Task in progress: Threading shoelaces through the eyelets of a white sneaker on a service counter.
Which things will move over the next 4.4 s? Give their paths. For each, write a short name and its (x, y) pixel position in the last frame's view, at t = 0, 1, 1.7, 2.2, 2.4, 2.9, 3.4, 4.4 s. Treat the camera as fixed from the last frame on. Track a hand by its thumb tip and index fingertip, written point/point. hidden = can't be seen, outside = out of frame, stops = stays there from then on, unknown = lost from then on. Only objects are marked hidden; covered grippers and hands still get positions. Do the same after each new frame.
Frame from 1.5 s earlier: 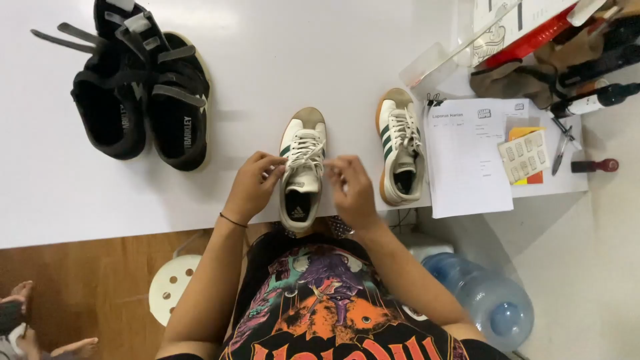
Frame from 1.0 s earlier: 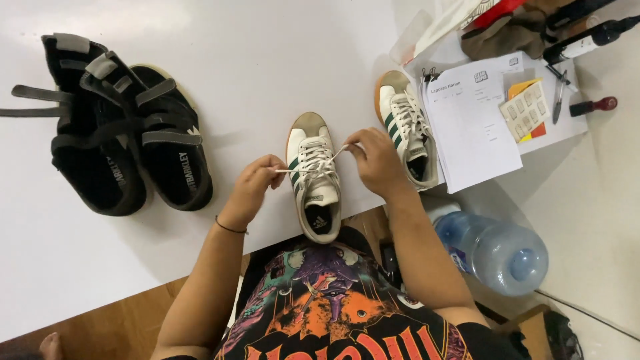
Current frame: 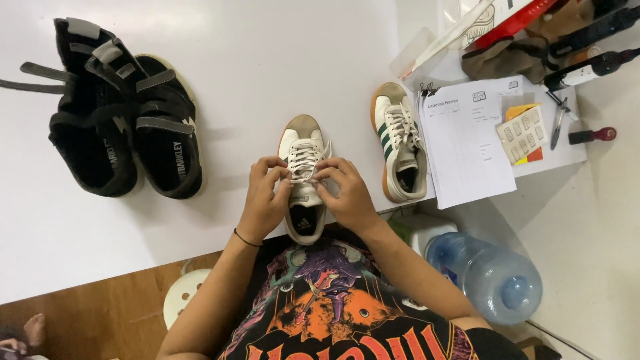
left hand: (286, 179)/(288, 182) (303, 197)/(303, 173) (300, 194)/(303, 175) (300, 191)/(303, 175) (300, 192)/(303, 176) (300, 192)/(303, 175) (301, 192)/(303, 175) (292, 184)/(290, 181)
right hand: (316, 184)/(315, 179) (321, 190)/(322, 181) (326, 174)/(328, 172) (324, 175)/(333, 172) (330, 179)/(333, 183) (326, 180)/(331, 182) (325, 187)/(328, 185) (317, 192)/(321, 170)

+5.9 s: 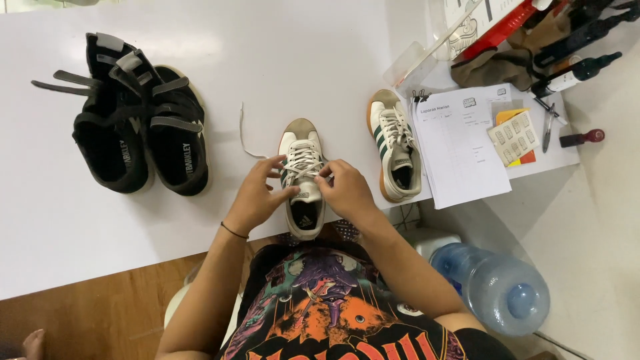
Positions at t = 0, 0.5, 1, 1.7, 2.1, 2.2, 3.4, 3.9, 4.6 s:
left hand: (299, 191)/(284, 157) (310, 195)/(302, 161) (308, 192)/(302, 164) (307, 193)/(302, 165) (308, 193)/(302, 165) (308, 193)/(302, 165) (292, 175)/(289, 177) (291, 171)/(283, 175) (292, 172)/(280, 169)
right hand: (318, 177)/(321, 176) (309, 159)/(312, 160) (320, 161)/(333, 153) (340, 149)/(344, 151) (337, 154)/(340, 156) (315, 172)/(323, 171) (310, 187)/(321, 170) stops

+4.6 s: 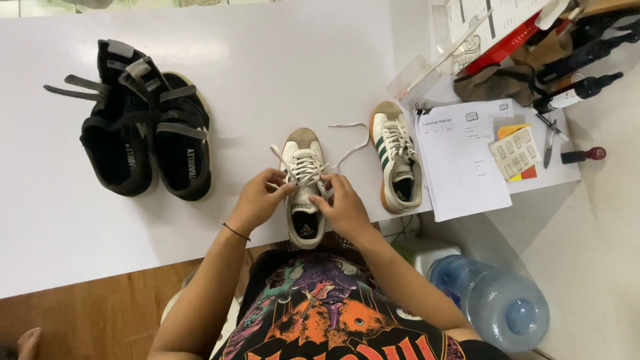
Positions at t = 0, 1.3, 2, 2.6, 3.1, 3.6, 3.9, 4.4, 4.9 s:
white sneaker with green stripes: (304, 188) (304, 192) (298, 194) stops
white shoelace: (305, 172) (304, 171) (301, 175) (295, 177) (291, 177) (290, 177) (290, 176) (298, 178) (298, 173)
left hand: (293, 180)/(282, 176) (300, 184)/(291, 188) (284, 172)/(284, 180) (263, 168)/(261, 183) (240, 169)/(245, 174) (210, 167)/(216, 175) (216, 183)/(198, 204) (292, 180)/(286, 175) (288, 178)/(282, 182)
right hand: (309, 196)/(322, 178) (315, 173)/(320, 180) (310, 168)/(317, 182) (316, 160)/(323, 174) (342, 166)/(329, 165) (350, 160)/(341, 156) (365, 169)/(361, 170) (341, 219)/(328, 210) (306, 182)/(313, 185)

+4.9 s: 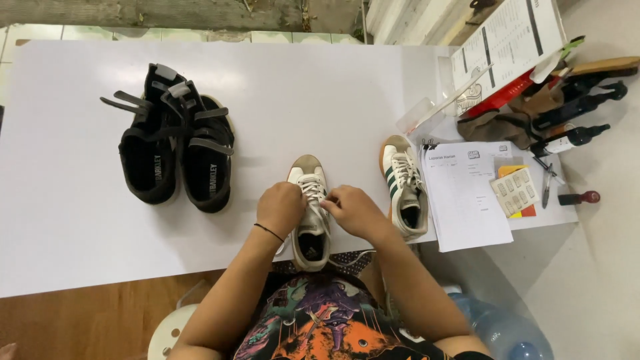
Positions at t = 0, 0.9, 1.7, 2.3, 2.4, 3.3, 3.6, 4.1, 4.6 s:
white sneaker with green stripes: (310, 212) (311, 216) (311, 211) (310, 227) (310, 228) (308, 217) stops
white shoelace: (313, 193) (309, 194) (308, 190) (305, 201) (303, 203) (302, 194) (303, 195) (306, 193) (309, 190)
left hand: (302, 198)/(296, 201) (311, 183)/(313, 197) (299, 193)/(292, 196) (288, 196)/(277, 203) (291, 191)/(281, 198) (261, 190)/(250, 192) (261, 189)/(237, 193) (230, 175)/(226, 197) (232, 185)/(215, 193)
right hand: (321, 201)/(327, 205) (319, 190)/(321, 199) (319, 187)/(323, 191) (316, 202)/(319, 199) (317, 206)/(319, 203) (313, 187)/(315, 185) (315, 195)/(325, 195) (331, 197)/(338, 194) (336, 185)/(346, 182)

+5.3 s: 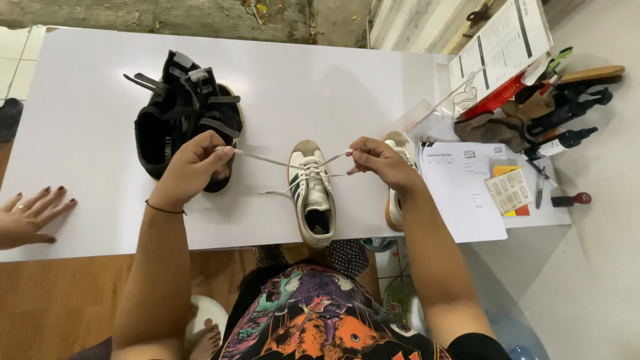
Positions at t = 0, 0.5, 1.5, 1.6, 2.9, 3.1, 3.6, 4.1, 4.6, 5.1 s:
left hand: (230, 151)/(227, 160) (223, 143)/(221, 150) (309, 184)/(305, 171) (310, 183)/(305, 172) (305, 162)/(301, 169) (308, 160)/(304, 169) (308, 168)/(301, 170) (304, 168)/(298, 171) (298, 157)/(284, 164) (279, 143)/(279, 153)
right hand: (353, 155)/(349, 153) (377, 135)/(380, 135) (383, 173)/(381, 170) (360, 172)/(355, 145) (313, 166)/(318, 168) (316, 164)/(318, 167) (317, 167)/(321, 164) (318, 162)/(322, 171) (314, 165)/(322, 169) (321, 151)/(325, 165)

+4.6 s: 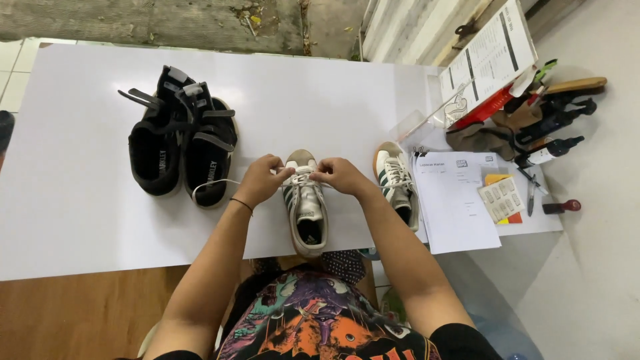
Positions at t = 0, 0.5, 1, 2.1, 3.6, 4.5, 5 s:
white shoelace: (302, 179) (306, 177) (306, 176) (307, 173) (313, 167) (312, 173) (312, 172)
left hand: (293, 168)/(280, 176) (275, 156)/(274, 165) (266, 161)/(267, 163) (215, 155)/(209, 166) (257, 186)/(239, 204) (304, 178)/(299, 177) (303, 175)/(298, 175)
right hand: (310, 176)/(317, 180) (316, 163)/(321, 177) (327, 171)/(331, 172) (370, 151)/(374, 162) (363, 193)/(376, 207) (318, 175)/(320, 174) (321, 173)/(321, 167)

